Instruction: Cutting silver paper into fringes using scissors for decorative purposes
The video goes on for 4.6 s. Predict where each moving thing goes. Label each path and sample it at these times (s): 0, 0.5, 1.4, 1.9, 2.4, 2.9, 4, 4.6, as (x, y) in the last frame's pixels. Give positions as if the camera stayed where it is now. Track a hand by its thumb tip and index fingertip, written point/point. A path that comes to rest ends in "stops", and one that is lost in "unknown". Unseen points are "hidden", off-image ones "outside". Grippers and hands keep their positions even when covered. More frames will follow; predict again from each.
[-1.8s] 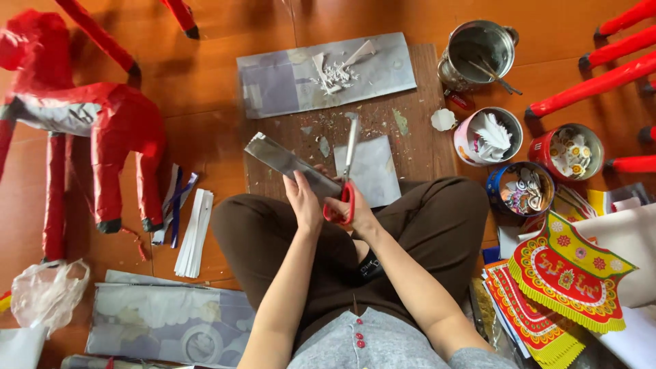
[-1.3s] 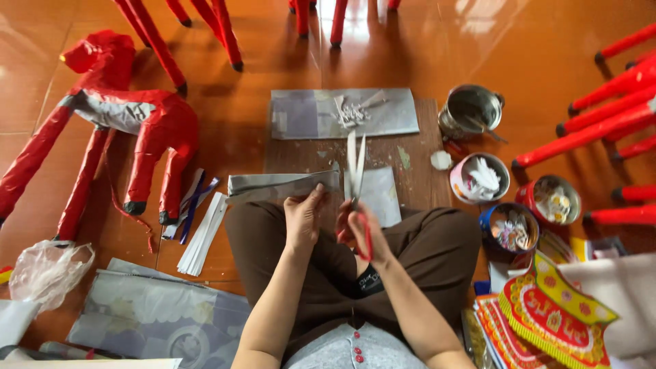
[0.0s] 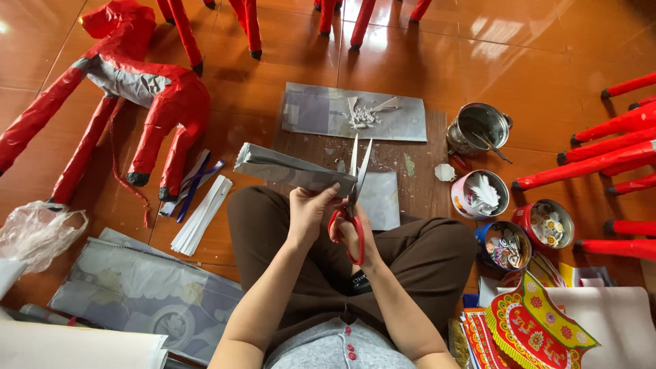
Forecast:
red-handled scissors: (352, 202) (350, 204) (342, 210) (342, 215) (341, 216) (339, 218) (343, 225) (353, 235)
folded silver paper strip: (294, 171) (297, 169) (320, 140) (334, 139) (340, 149) (313, 159) (337, 173) (337, 186)
left hand: (345, 185)/(340, 181) (344, 186)/(339, 180) (332, 182)/(328, 181) (331, 182)/(327, 168) (329, 191)/(322, 163) (314, 160)/(313, 163) (337, 184)/(335, 185) (344, 196)/(339, 196)
right hand: (338, 220)/(334, 206) (335, 221)/(329, 207) (327, 224)/(324, 214) (333, 232)/(328, 223) (334, 231)/(329, 226) (330, 231)/(326, 228) (331, 226)/(324, 221) (343, 208)/(331, 229)

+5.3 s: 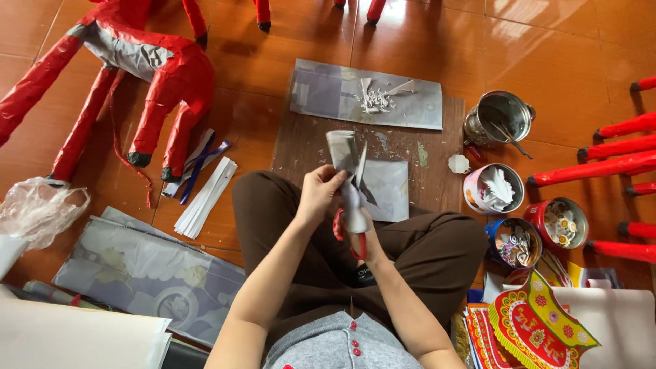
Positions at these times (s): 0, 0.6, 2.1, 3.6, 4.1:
folded silver paper strip: (346, 176) (340, 186) (336, 198) (332, 202) (336, 185)
left hand: (348, 171)/(346, 172) (338, 176)/(339, 184) (342, 172)/(337, 179) (355, 188)/(354, 185) (359, 180)/(360, 178)
right hand: (352, 205)/(338, 219) (341, 223)/(339, 223) (340, 220)/(336, 215) (350, 221)/(348, 212) (363, 209)/(364, 202)

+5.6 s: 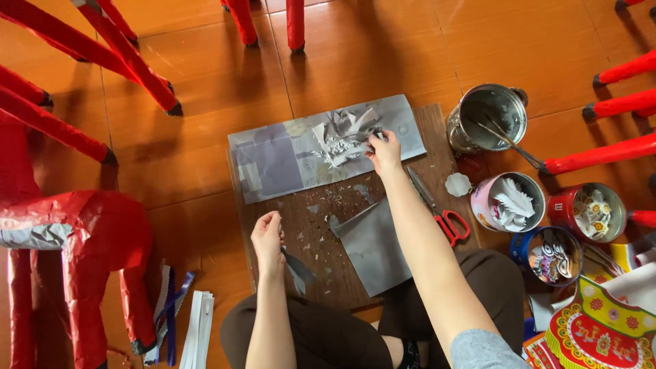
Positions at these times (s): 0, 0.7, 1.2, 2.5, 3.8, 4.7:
red-handled scissors: (438, 211) (438, 211) (438, 211) (433, 218) (333, 262) (341, 256)
folded silver paper strip: (295, 269) (290, 269) (290, 265) (295, 226) (299, 227) (307, 222)
long patterned silver sheet with scraps: (326, 148) (325, 153) (324, 184) (318, 210) stops
left hand: (276, 214)/(276, 214) (276, 213)/(275, 211) (281, 211)/(285, 211) (306, 226)/(302, 223) (314, 229)/(310, 230) (313, 225)/(311, 230)
right hand: (369, 134)/(378, 130) (355, 194)/(350, 182) (368, 229)/(352, 213) (440, 237)/(440, 224) (319, 272)/(322, 268) (338, 274)/(336, 266)

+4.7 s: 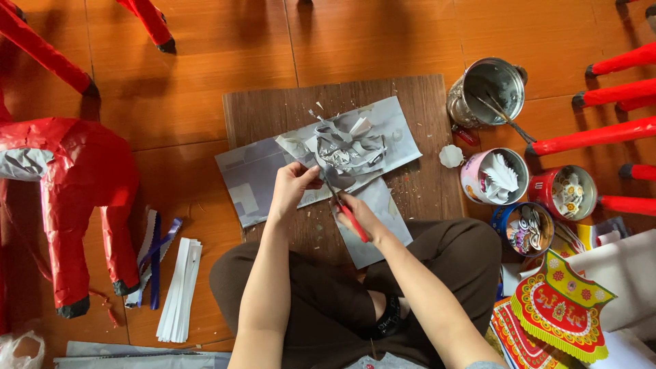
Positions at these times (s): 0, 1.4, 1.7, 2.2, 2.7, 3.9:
red-handled scissors: (339, 205) (327, 191) (330, 191) (334, 191) (391, 198) (417, 200)
folded silver paper strip: (313, 164) (306, 165) (305, 163) (306, 162) (315, 145) (333, 144)
left hand: (318, 167)/(316, 173) (307, 164)/(304, 169) (307, 165)/(304, 171) (306, 164)/(306, 167) (294, 159)/(293, 153) (318, 164)/(314, 161)
right hand: (336, 220)/(334, 213) (319, 201)/(315, 194) (328, 205)/(322, 190) (336, 204)/(329, 193) (383, 210)/(384, 202) (331, 159)/(331, 160)

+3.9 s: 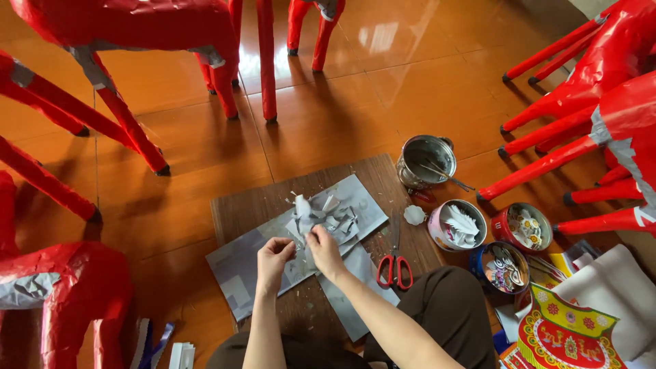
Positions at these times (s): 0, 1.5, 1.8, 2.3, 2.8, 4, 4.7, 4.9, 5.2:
folded silver paper strip: (301, 223) (284, 254) (220, 257) outside hidden outside stops
left hand: (295, 244)/(291, 242) (280, 245)/(276, 238) (223, 275)/(223, 264) (189, 350)/(184, 347) (193, 307)/(184, 298) outside unknown
right hand: (305, 237)/(306, 238) (302, 281)/(301, 282) (330, 298)/(327, 297) (350, 314)/(347, 315) (358, 302)/(353, 303) (375, 277)/(376, 278) (390, 266)/(393, 261) (377, 276)/(381, 270) (375, 277)/(380, 270)

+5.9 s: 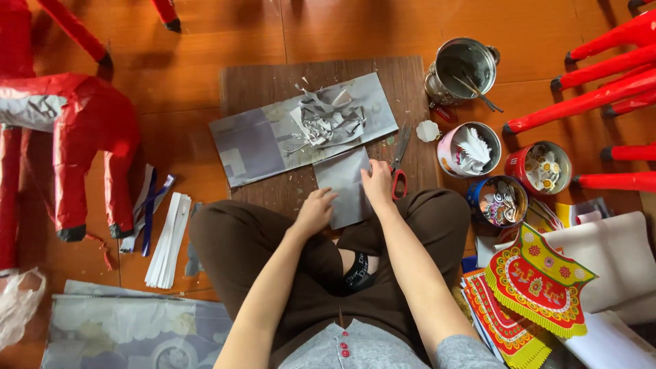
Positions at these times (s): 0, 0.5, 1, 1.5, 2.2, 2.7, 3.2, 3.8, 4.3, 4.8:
square folded silver paper: (345, 186) (348, 188) (351, 184) (347, 189) (332, 193) (334, 194) (334, 195) (334, 194) (334, 193) (325, 161)
left hand: (332, 207)/(337, 195) (333, 215)/(341, 200) (336, 215)/(341, 198) (334, 203)/(335, 183) (300, 190)/(307, 181) (308, 191)/(304, 191) (309, 194)/(303, 195) (308, 195)/(302, 195) (306, 199)/(304, 194) (306, 182)/(306, 171)
right hand: (362, 171)/(370, 162) (359, 168)/(366, 160) (377, 158)/(383, 159) (349, 172)/(353, 163) (401, 144)/(400, 142) (436, 129)/(440, 124) (356, 126)/(349, 110) (422, 126)/(434, 124) (439, 116)/(466, 111) (359, 173)/(363, 167)

